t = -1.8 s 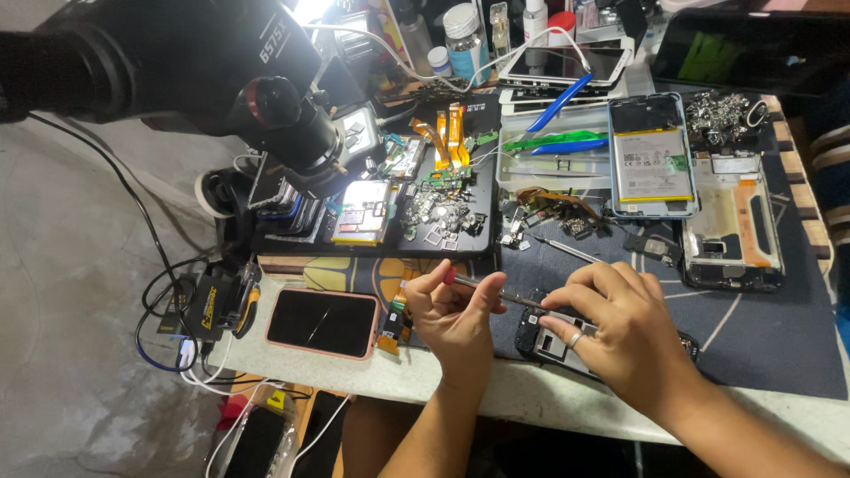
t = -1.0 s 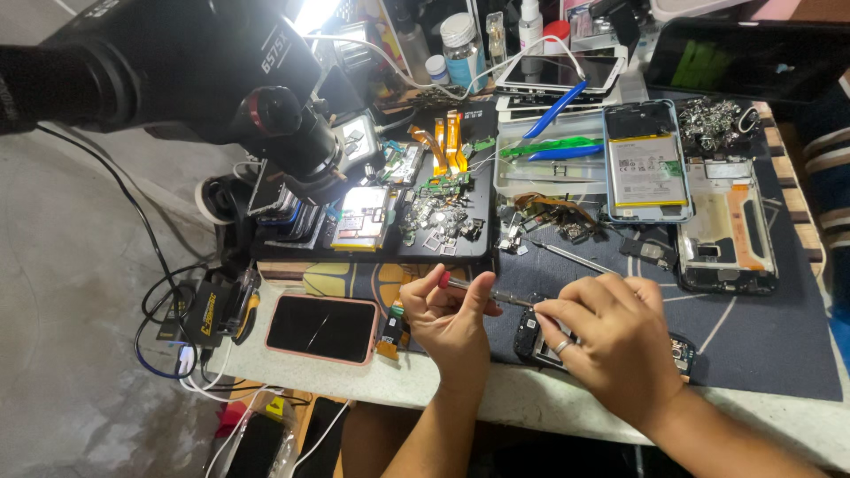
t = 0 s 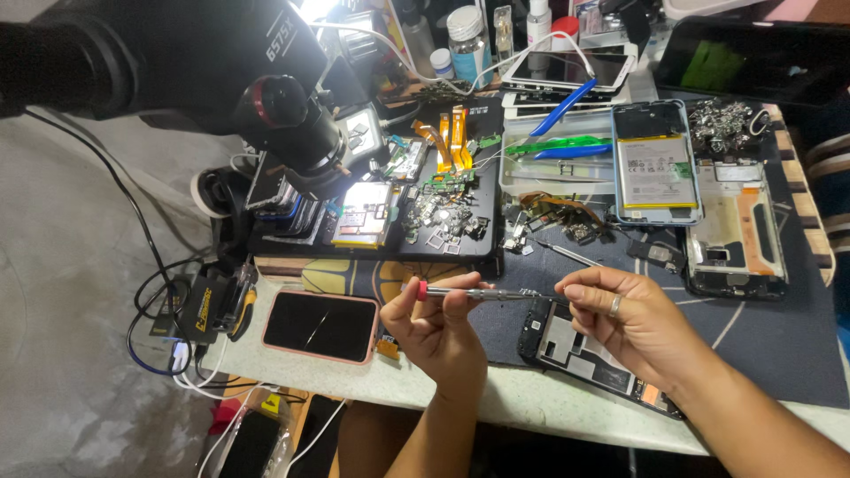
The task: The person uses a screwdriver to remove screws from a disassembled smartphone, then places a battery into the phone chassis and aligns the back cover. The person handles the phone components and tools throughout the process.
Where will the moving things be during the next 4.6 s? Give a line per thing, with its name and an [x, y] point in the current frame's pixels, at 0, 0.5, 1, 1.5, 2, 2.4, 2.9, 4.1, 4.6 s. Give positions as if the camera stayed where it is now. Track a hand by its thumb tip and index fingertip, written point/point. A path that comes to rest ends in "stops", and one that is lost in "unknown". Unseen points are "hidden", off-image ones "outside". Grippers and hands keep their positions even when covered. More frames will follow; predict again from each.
red-capped precision screwdriver: [475, 293] [479, 294] [481, 294] [482, 294] [491, 300] [495, 291] [494, 305] [535, 311] [549, 312]
left hand: [455, 297]/[418, 282] [467, 299]/[427, 286] [469, 298]/[429, 286] [468, 298]/[428, 285] [486, 310]/[442, 300] [505, 306]/[451, 286] [506, 308]/[468, 293] [542, 313]/[536, 298] [542, 317]/[547, 301]
right hand: [578, 289]/[566, 288] [573, 293]/[561, 294] [571, 291]/[562, 299] [573, 289]/[562, 299] [574, 286]/[563, 292] [576, 284]/[563, 293] [566, 330]/[557, 297] [569, 376]/[549, 308] [568, 379]/[562, 327]

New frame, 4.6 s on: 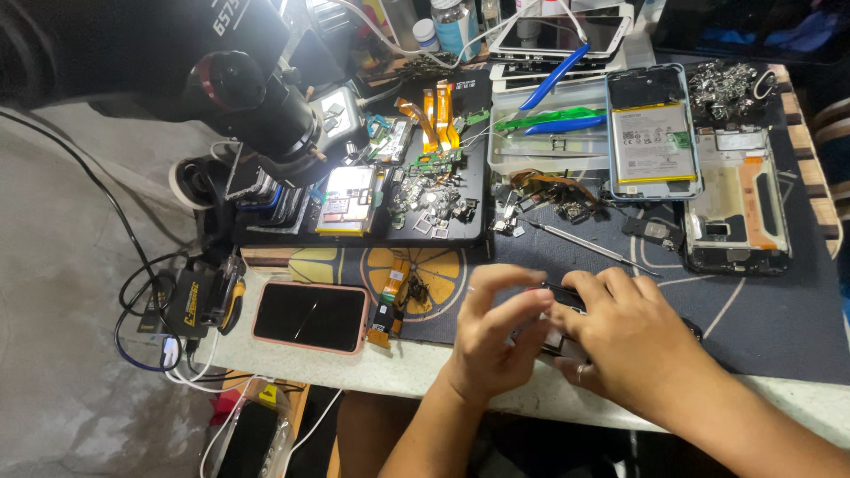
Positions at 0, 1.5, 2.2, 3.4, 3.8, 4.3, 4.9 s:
red-capped precision screwdriver: [539, 303] [550, 309] [540, 310] [486, 290] [482, 290] [479, 289] [470, 295]
left hand: [533, 308]/[535, 292] [546, 307]/[547, 292] [548, 315]/[537, 296] [506, 292]/[440, 272] [502, 293]/[437, 269] [496, 292]/[434, 268] [473, 296]/[413, 285]
right hand: [565, 367]/[558, 313] [568, 368]/[561, 314] [570, 367]/[552, 302] [556, 319]/[556, 302] [555, 318]/[560, 308] [555, 316]/[557, 311] [563, 303]/[564, 299]

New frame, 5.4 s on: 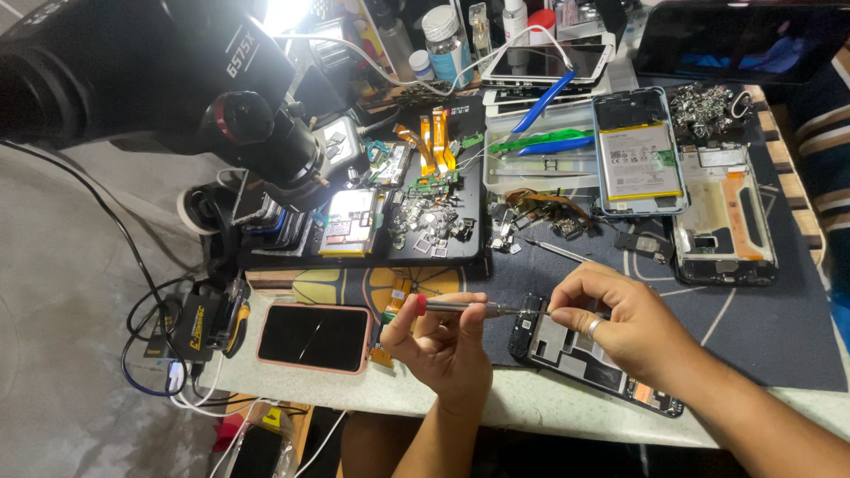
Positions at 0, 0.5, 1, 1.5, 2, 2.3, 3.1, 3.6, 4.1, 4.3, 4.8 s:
red-capped precision screwdriver: [470, 308] [474, 314] [470, 308] [489, 317] [499, 317] [502, 315] [503, 320] [506, 323] stops
left hand: [476, 310]/[418, 301] [489, 319]/[425, 311] [486, 314]/[424, 302] [499, 317]/[466, 306] [508, 314]/[487, 301] [511, 313]/[495, 298] [525, 321]/[495, 301] [514, 331]/[497, 310] [510, 326]/[495, 311] [524, 334]/[503, 315] [509, 322]/[494, 310]
right hand: [554, 317]/[556, 315] [557, 315]/[558, 313] [555, 311]/[548, 294] [550, 374]/[533, 309] [551, 376]/[537, 312] [551, 376]/[539, 315] [550, 380]/[541, 315] [550, 380]/[539, 312] [553, 381]/[538, 313] stops

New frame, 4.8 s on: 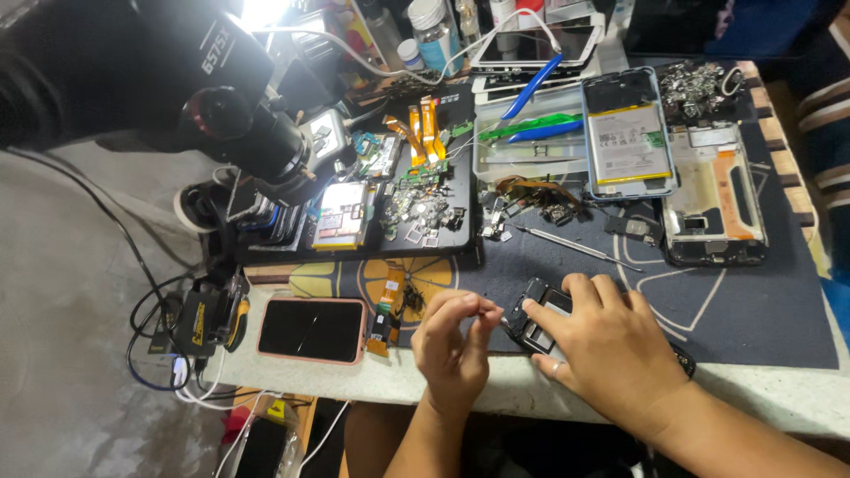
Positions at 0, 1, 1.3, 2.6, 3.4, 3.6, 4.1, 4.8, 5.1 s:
red-capped precision screwdriver: [490, 313] [487, 312] [485, 313] [459, 308] [465, 298] [465, 300] [470, 303] [468, 302] [436, 308]
black disassembled smartphone: [596, 336] [595, 335] [592, 335] [593, 338] [580, 347] [580, 347] [586, 340] [588, 338] [576, 348]
left hand: [491, 310]/[474, 298] [494, 317]/[475, 302] [494, 314]/[474, 302] [469, 311]/[429, 296] [461, 301]/[418, 277] [463, 304]/[421, 279] [474, 308]/[430, 285] [470, 307]/[424, 285] [438, 313]/[382, 303]
right hand: [543, 367]/[528, 301] [540, 367]/[527, 303] [537, 365]/[528, 300] [536, 363]/[515, 300] [529, 318]/[527, 304] [524, 321]/[522, 304] [526, 326]/[533, 315] [528, 317]/[534, 308] [535, 290]/[526, 296]

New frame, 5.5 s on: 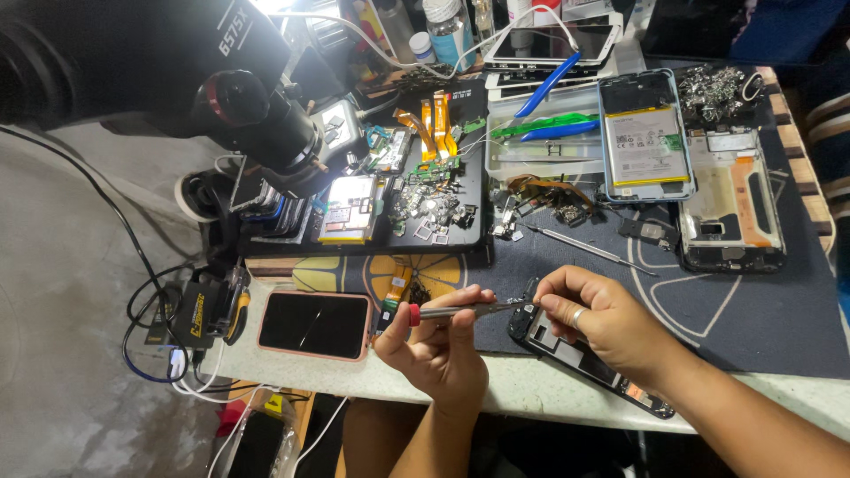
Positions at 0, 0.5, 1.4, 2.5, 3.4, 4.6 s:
red-capped precision screwdriver: [464, 309] [463, 310] [466, 309] [505, 318] [513, 322] [510, 325]
left hand: [468, 316]/[411, 306] [468, 318]/[410, 307] [486, 315]/[423, 306] [519, 318]/[493, 305] [526, 319]/[503, 308] [518, 327]/[509, 310]
right hand: [542, 301]/[538, 308] [542, 302]/[539, 309] [543, 299]/[530, 297] [552, 368]/[533, 300] stops

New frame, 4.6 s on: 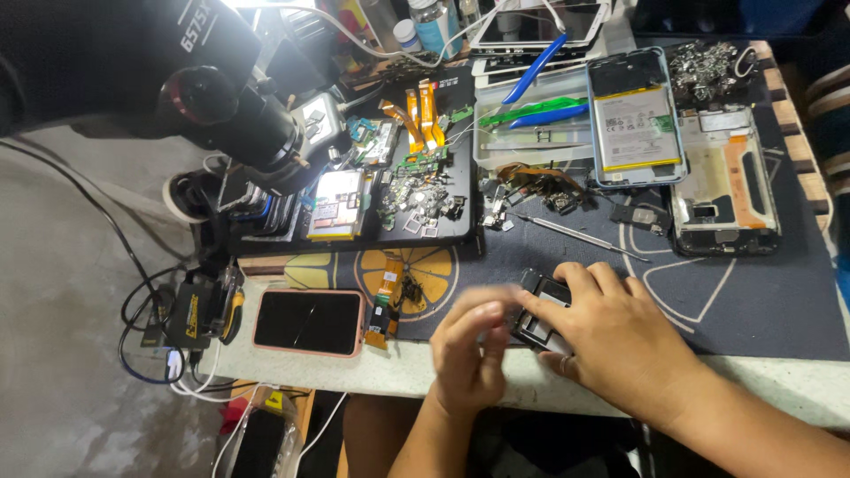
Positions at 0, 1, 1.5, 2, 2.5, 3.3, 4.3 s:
red-capped precision screwdriver: [497, 321] [507, 324] [501, 311] [512, 314] [480, 310] [455, 302] [450, 311]
black disassembled smartphone: [595, 332] [596, 335] [597, 330] [598, 332] [595, 335] [591, 351] [556, 321]
left hand: [505, 323]/[494, 306] [522, 317]/[496, 303] [509, 312]/[491, 295] [513, 312]/[499, 298] [494, 314]/[453, 289] [466, 303]/[411, 283] [467, 307]/[418, 300]
right hand: [543, 361]/[519, 290] [550, 364]/[531, 298] [552, 364]/[528, 296] [553, 364]/[527, 296] [553, 371]/[532, 287] [654, 419]/[656, 317] [633, 274]/[654, 250]

